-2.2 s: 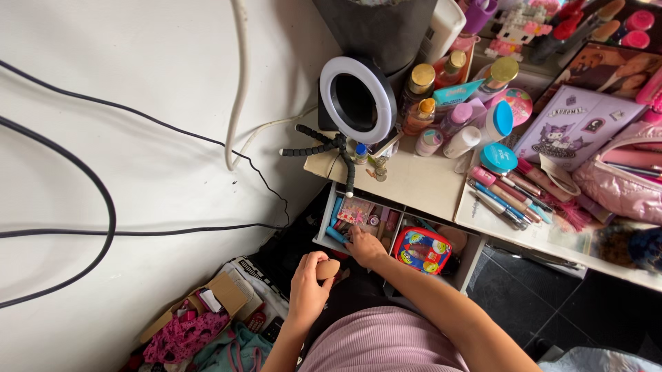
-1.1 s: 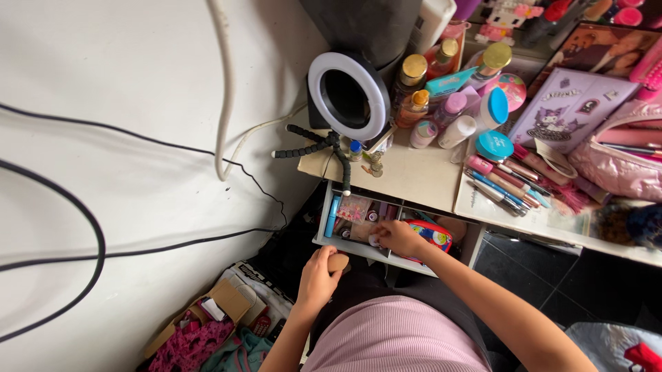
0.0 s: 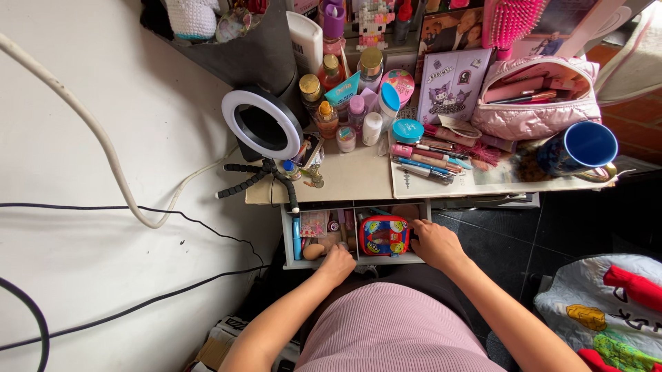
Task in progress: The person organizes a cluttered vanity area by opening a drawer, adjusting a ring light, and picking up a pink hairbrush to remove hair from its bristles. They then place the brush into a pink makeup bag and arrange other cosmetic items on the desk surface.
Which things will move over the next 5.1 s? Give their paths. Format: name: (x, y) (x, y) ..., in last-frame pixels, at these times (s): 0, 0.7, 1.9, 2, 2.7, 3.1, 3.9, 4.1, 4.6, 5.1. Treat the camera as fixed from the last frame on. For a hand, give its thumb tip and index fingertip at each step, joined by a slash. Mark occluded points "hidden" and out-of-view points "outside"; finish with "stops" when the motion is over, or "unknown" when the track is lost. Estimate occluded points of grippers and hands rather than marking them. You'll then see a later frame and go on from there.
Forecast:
gray divided drawer: (357, 235) (357, 237) (344, 206) (342, 199) (295, 211) stops
ring light on flexible tripod: (262, 125) (262, 125) (262, 125) (262, 125) (240, 132) (217, 130) (261, 156) (286, 185) (312, 189) (279, 200)
left hand: (342, 266)/(339, 263) (347, 281)/(347, 280) (317, 227)/(327, 215) (317, 244)/(321, 231) (256, 166)/(242, 156) (235, 161)/(228, 160) (291, 255)/(285, 251) (277, 232)/(250, 221) (286, 205)/(264, 196) (279, 211)/(252, 209)
right hand: (414, 242)/(411, 226) (428, 248)/(433, 254) (375, 240)/(367, 202) (373, 241)/(365, 198) (248, 145)/(262, 134) (223, 143)/(244, 134) (282, 164)/(276, 152) (306, 175)/(294, 169) (334, 192)/(325, 184) (299, 198)/(292, 190)

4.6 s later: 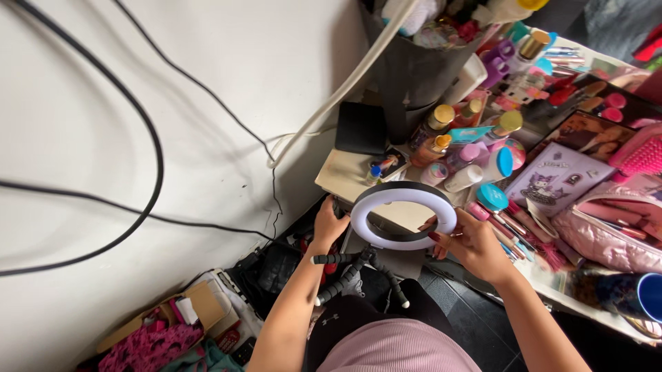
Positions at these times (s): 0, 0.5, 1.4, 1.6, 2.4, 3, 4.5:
gray divided drawer: (391, 229) (391, 229) (391, 229) (391, 229) (391, 229) (399, 236) (419, 246)
ring light on flexible tripod: (403, 217) (373, 211) (367, 99) (360, 97) (363, 93) (364, 90) (372, 94)
large white lotion bottle: (467, 80) (467, 80) (467, 80) (467, 80) (467, 80) (467, 80) (493, 67)
left hand: (350, 212)/(336, 193) (354, 217)/(331, 201) (299, 184)/(292, 171) (322, 178)/(301, 152) (360, 155)/(356, 131) (358, 150)/(357, 135) (397, 204)/(402, 189)
right hand: (438, 235)/(431, 223) (410, 224)/(404, 213) (406, 114)/(418, 102) (393, 108)/(405, 93) (407, 197)/(431, 162) (391, 273)/(395, 248) (509, 70)/(541, 52)

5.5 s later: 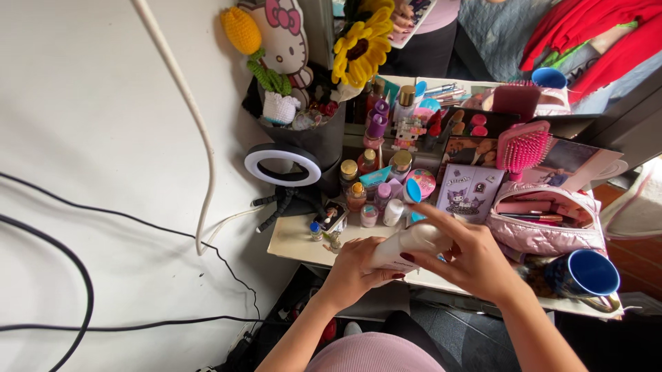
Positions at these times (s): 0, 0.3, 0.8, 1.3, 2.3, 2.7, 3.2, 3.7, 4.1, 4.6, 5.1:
large white lotion bottle: (408, 248) (423, 158) (371, 129) (352, 138) stops
pink paddle hairbrush: (522, 148) (522, 148) (522, 148) (522, 148) (522, 148) (522, 148) (522, 148) (522, 148) (522, 148) (522, 148) (559, 148)
left hand: (393, 275)/(386, 241) (343, 261)/(320, 230) (315, 297)/(310, 279) (337, 294)/(335, 277) (337, 284)/(338, 275) (341, 282)/(342, 273) (339, 276)/(340, 264) (362, 273)/(362, 253) (387, 250)/(394, 221) (486, 196)/(487, 156) (557, 156)/(563, 123)
right hand: (415, 259)/(421, 203) (450, 154)/(473, 123) (384, 119)/(391, 96) (352, 141)/(343, 117) (373, 145)/(394, 129) (365, 146)/(383, 133) (390, 138)/(396, 119) (417, 260)/(415, 234) (461, 287)/(471, 256) (526, 237)/(559, 202) (614, 210)/(634, 180)

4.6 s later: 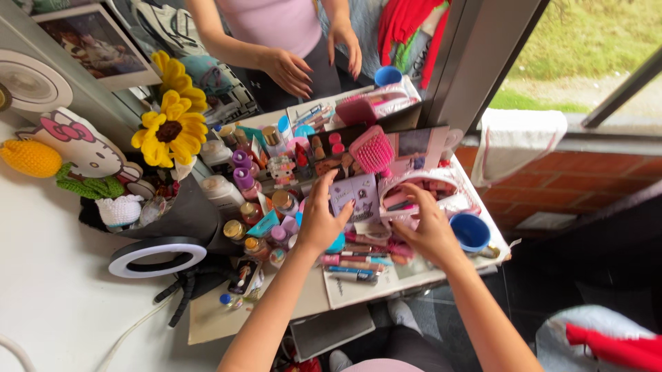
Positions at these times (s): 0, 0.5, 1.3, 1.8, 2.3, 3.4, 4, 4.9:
pink paddle hairbrush: (371, 151) (387, 139) (466, 154) (509, 257) (586, 286) (580, 181) (598, 183) (615, 188)
left hand: (351, 204)/(335, 171) (391, 146)/(380, 120) (496, 188)/(473, 174) (527, 298)/(518, 283) (605, 349)/(583, 311) (612, 218)/(583, 198) (608, 225)/(575, 196) (622, 228)/(590, 195)
right hand: (394, 224)/(403, 185) (445, 172)/(448, 142) (453, 207)/(450, 205) (557, 279)/(587, 239) (614, 278)/(607, 255) (597, 178)/(594, 194) (622, 169)/(604, 190) (657, 157)/(650, 176)

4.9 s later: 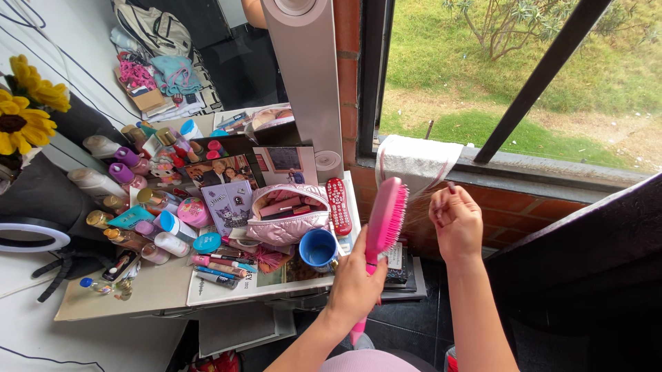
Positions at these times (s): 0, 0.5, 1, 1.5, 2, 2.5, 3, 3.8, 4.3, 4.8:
pink paddle hairbrush: (387, 215) (386, 225) (386, 221) (388, 231) (394, 251) (369, 230) (384, 232) (410, 221) (410, 224) (405, 230)
clump of loose hair: (426, 210) (425, 216) (425, 222) (424, 228) hidden hidden hidden hidden hidden (455, 244)
left hand: (382, 255)/(368, 219) (378, 269)/(363, 234) (381, 265)/(366, 227) (380, 277)/(377, 248) (366, 295)/(373, 262) (370, 287)/(370, 277) (392, 289)/(379, 300) (416, 288)/(391, 228) (425, 296)/(413, 261) (414, 288)/(408, 282)
right hand: (448, 188)/(441, 207) (400, 210)/(400, 237) (406, 215)/(398, 233) (458, 197)/(441, 217) (403, 258)/(429, 241) (397, 228)/(397, 222) (458, 223)/(435, 237) (401, 242)/(416, 241) (422, 240)/(421, 243) (520, 226)/(504, 252)

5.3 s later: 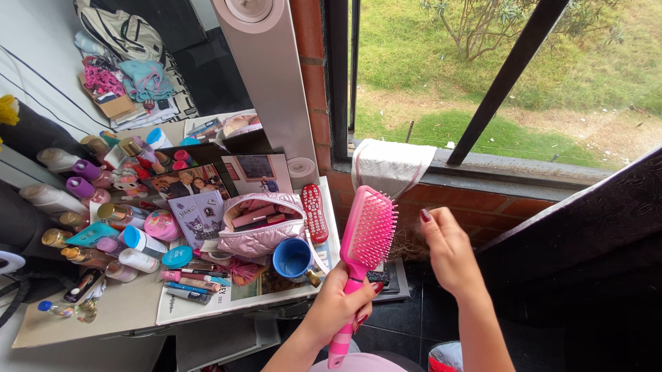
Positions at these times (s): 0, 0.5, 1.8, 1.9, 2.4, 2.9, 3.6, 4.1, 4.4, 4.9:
pink paddle hairbrush: (370, 228) (370, 225) (379, 227) (378, 229) (353, 245) (346, 317) (375, 300) (376, 277) (366, 272) (319, 271)
clump of loose hair: (413, 244) (389, 252) (402, 252) (404, 240) (410, 192) (417, 138) hidden hidden hidden hidden
left hand: (378, 287)/(372, 268) (382, 286)/(371, 285) (363, 259)/(372, 270) (362, 260)/(373, 271) (332, 264)/(348, 280) (334, 329)/(340, 318) (362, 311)/(362, 292) (362, 297)/(371, 285) (346, 292)/(358, 293) (294, 289)/(322, 314)
right hand: (427, 216)/(424, 229) (382, 245)/(373, 259) (413, 253)/(401, 235) (378, 256)/(368, 260) (370, 246)/(388, 271) (418, 118)/(426, 153) (436, 76)/(434, 61) unknown

